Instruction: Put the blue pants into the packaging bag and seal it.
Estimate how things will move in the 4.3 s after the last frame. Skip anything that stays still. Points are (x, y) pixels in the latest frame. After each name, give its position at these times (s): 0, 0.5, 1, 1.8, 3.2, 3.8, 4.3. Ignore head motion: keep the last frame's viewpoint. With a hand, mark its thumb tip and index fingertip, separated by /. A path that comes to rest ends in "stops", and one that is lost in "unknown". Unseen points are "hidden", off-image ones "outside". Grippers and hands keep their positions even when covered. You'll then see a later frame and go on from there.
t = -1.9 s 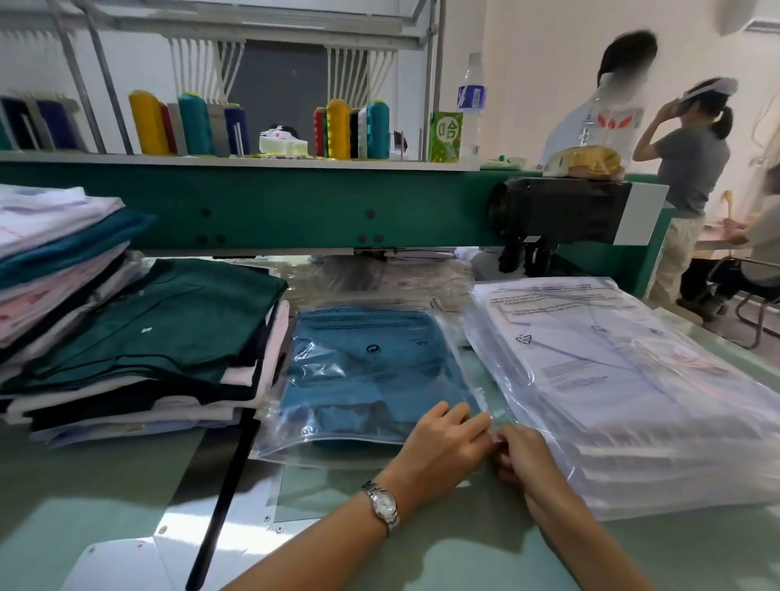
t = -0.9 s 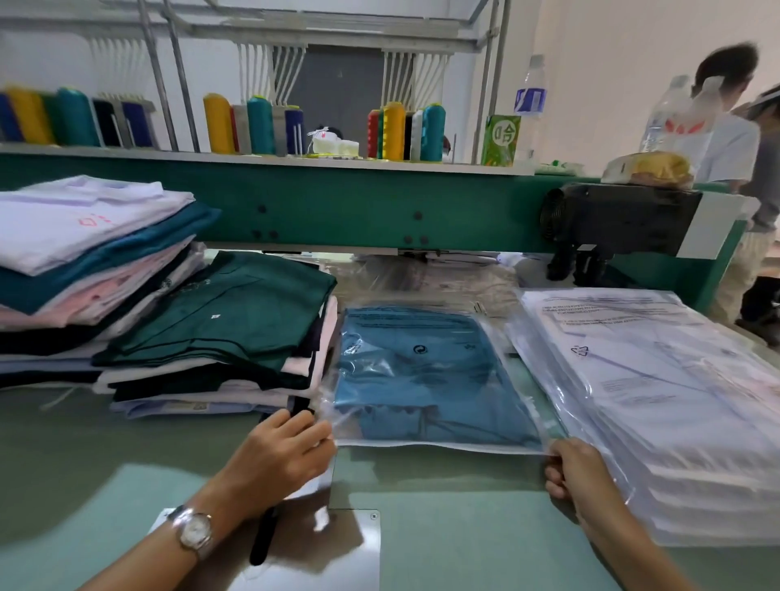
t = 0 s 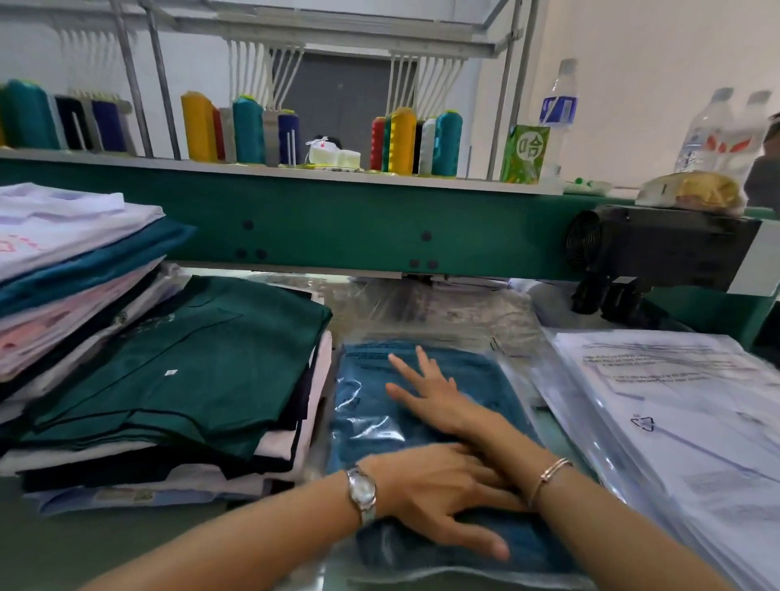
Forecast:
clear zip bag with blue pants: (439, 451) (439, 451) (439, 451) (439, 451) (469, 372) outside outside

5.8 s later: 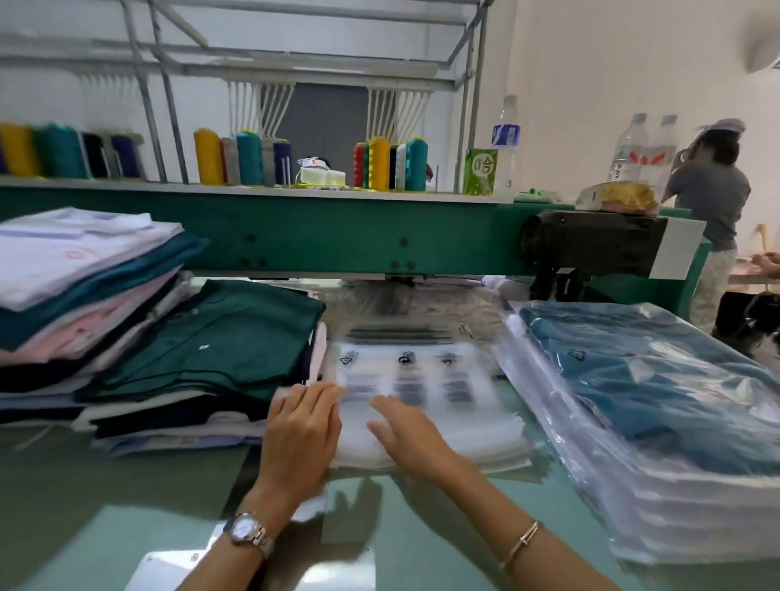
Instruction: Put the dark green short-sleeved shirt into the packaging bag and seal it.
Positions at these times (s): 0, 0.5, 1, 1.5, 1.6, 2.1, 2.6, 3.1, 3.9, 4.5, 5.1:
clear zip packaging bag: (412, 390) (408, 388) (408, 385) (407, 385) (406, 385) (400, 388) (399, 387) (396, 385) (387, 382) (398, 381) (394, 372)
left hand: (331, 404)/(341, 392) (317, 419)/(327, 411) (327, 424)/(326, 416) (339, 438)/(336, 433) (332, 432)/(331, 430) (316, 426)/(311, 422) (305, 423)/(301, 419) (301, 416)/(300, 415) (300, 409)/(299, 410) (384, 493)/(386, 449) (368, 495)/(394, 453)
right hand: (372, 419)/(372, 395) (360, 425)/(362, 434) (351, 425)/(346, 410) (343, 430)/(345, 429) (346, 429)/(350, 428) (422, 449)/(426, 438) (524, 449)/(506, 434) (471, 413)/(474, 399) (418, 426)/(409, 423) (422, 408)/(411, 399) (439, 389)/(436, 364)

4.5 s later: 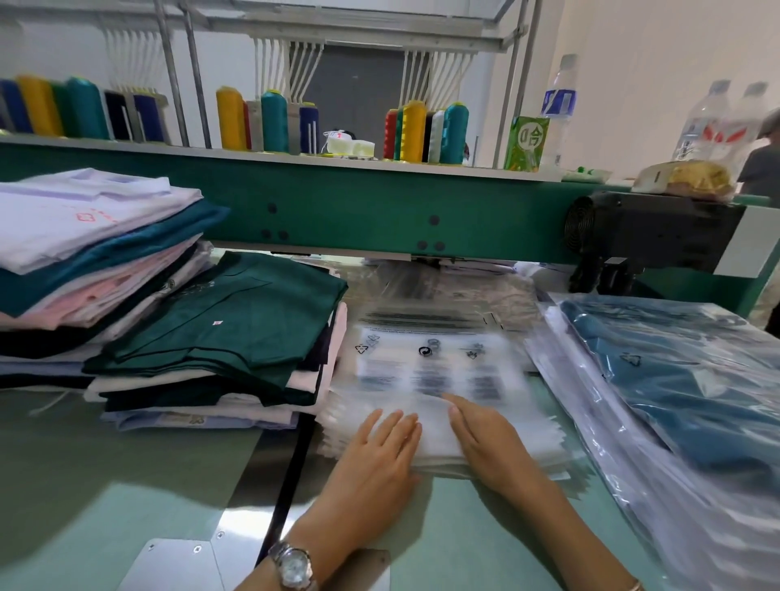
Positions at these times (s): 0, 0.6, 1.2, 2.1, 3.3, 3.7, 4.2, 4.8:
dark green short-sleeved shirt: (238, 317) (238, 317) (238, 317) (204, 311) (300, 388) (337, 408) (445, 462) (534, 469)
clear zip packaging bag: (433, 380) (433, 374) (450, 403) stops
left hand: (404, 494)/(408, 445) (387, 494)/(416, 450) (352, 394)/(364, 372) (283, 266)/(276, 308) (208, 411)/(215, 412) (262, 384)/(277, 361) (427, 431)/(441, 374) (415, 397)/(412, 395)
right hand: (450, 405)/(438, 392) (473, 386)/(469, 357) (451, 420)/(436, 395) (438, 397)/(440, 360) (383, 388)/(360, 355) (405, 380)/(373, 342) (394, 357)/(421, 403) (524, 400)/(528, 426)

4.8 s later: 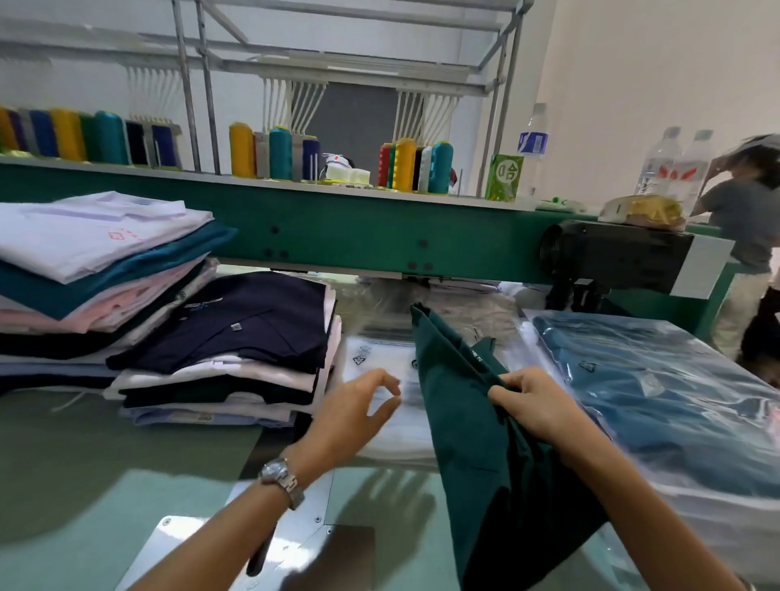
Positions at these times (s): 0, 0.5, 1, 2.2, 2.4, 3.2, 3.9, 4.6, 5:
dark green short-sleeved shirt: (500, 457) (532, 461) (533, 469) (516, 506) (526, 503) (451, 418) (432, 379) (420, 391) (420, 382)
clear zip packaging bag: (392, 384) (407, 390) (408, 391) (437, 372) (436, 372) (416, 352) (419, 354) (422, 375) (424, 380)
left hand: (400, 395)/(398, 394) (382, 415)/(377, 408) (383, 404)/(378, 405) (375, 395)/(403, 346) (369, 398)/(409, 343) (390, 376)/(447, 326) (395, 377)/(447, 342) (344, 407)/(404, 364) (339, 432)/(398, 391)
right hand: (491, 397)/(494, 418) (520, 401)/(516, 422) (528, 414)/(520, 438) (528, 482)/(524, 501) (537, 477)/(533, 500) (432, 361)/(430, 353) (434, 341)/(436, 338) (447, 388)/(454, 389) (370, 420)/(372, 389)

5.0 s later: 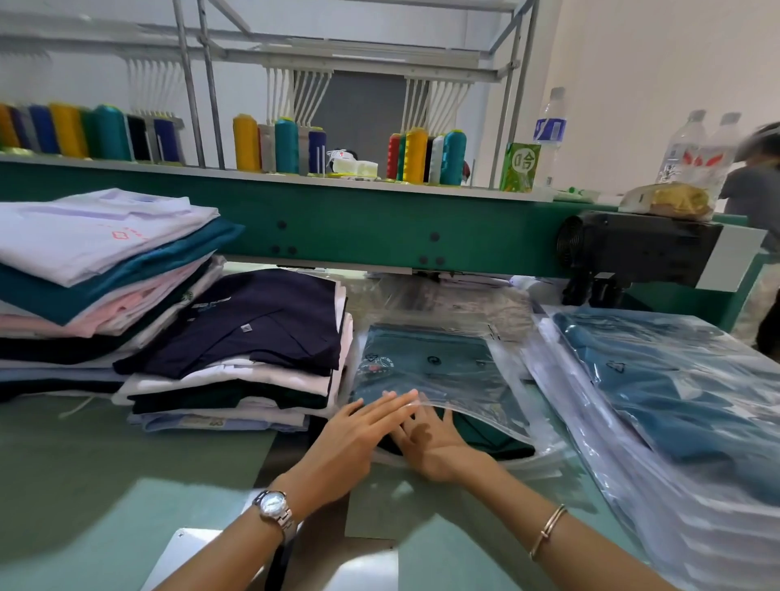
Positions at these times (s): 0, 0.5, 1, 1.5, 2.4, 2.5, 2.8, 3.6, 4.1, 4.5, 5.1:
left hand: (356, 437)/(418, 395) (347, 449)/(422, 408) (365, 437)/(390, 407) (406, 330)/(397, 310) (406, 340)/(387, 329) (406, 338)/(379, 324) (415, 376)/(401, 340) (404, 408)/(396, 389) (545, 491)/(537, 462) (542, 445)/(546, 441) (526, 447)/(520, 446)
right hand: (387, 424)/(387, 391) (404, 412)/(392, 384) (386, 458)/(367, 447) (422, 327)/(414, 318) (457, 336)/(459, 331) (465, 340)/(470, 335) (416, 350)/(419, 338) (495, 405)/(502, 398) (552, 406)/(550, 423) (560, 424)/(554, 409) (563, 431)/(551, 412)

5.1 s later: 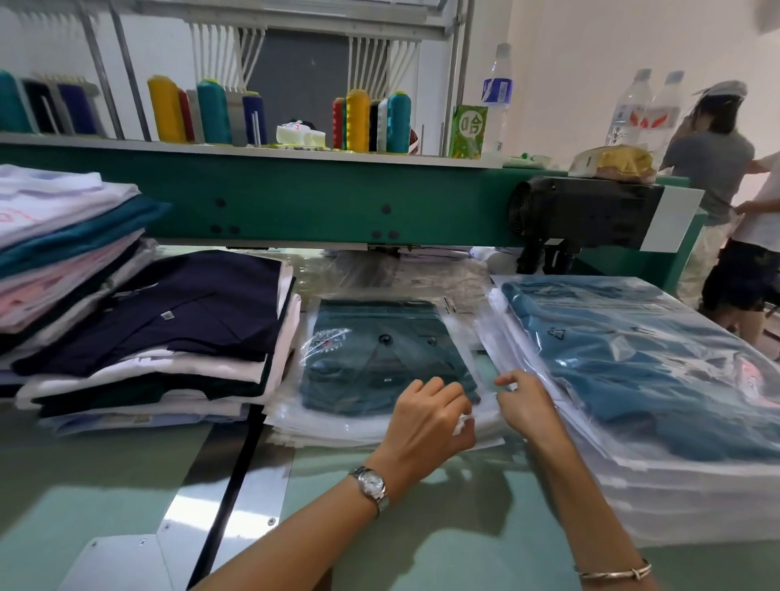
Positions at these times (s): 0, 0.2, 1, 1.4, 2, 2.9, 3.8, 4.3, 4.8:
dark green short-sleeved shirt: (384, 357) (384, 357) (384, 357) (384, 357) (385, 359) (383, 360) (416, 301) (616, 315) (689, 349)
clear zip packaging bag: (384, 366) (385, 364) (385, 365) (381, 365) (386, 367) (384, 368) (415, 310) (613, 328) (689, 364)
left hand: (466, 419)/(460, 417) (425, 425)/(421, 424) (275, 425)/(277, 425) (283, 414)/(286, 403) (305, 367)/(305, 367) (308, 344)/(305, 344) (325, 260)/(337, 264) (482, 271)/(489, 268) (554, 315)/(550, 309)
right hand: (506, 399)/(495, 381) (504, 398)/(495, 384) (504, 397)/(495, 390) (501, 396)/(493, 390) (457, 365)/(459, 366) (458, 348)/(449, 338) (489, 245)/(475, 244) (697, 273)/(679, 246) outside/(778, 301)

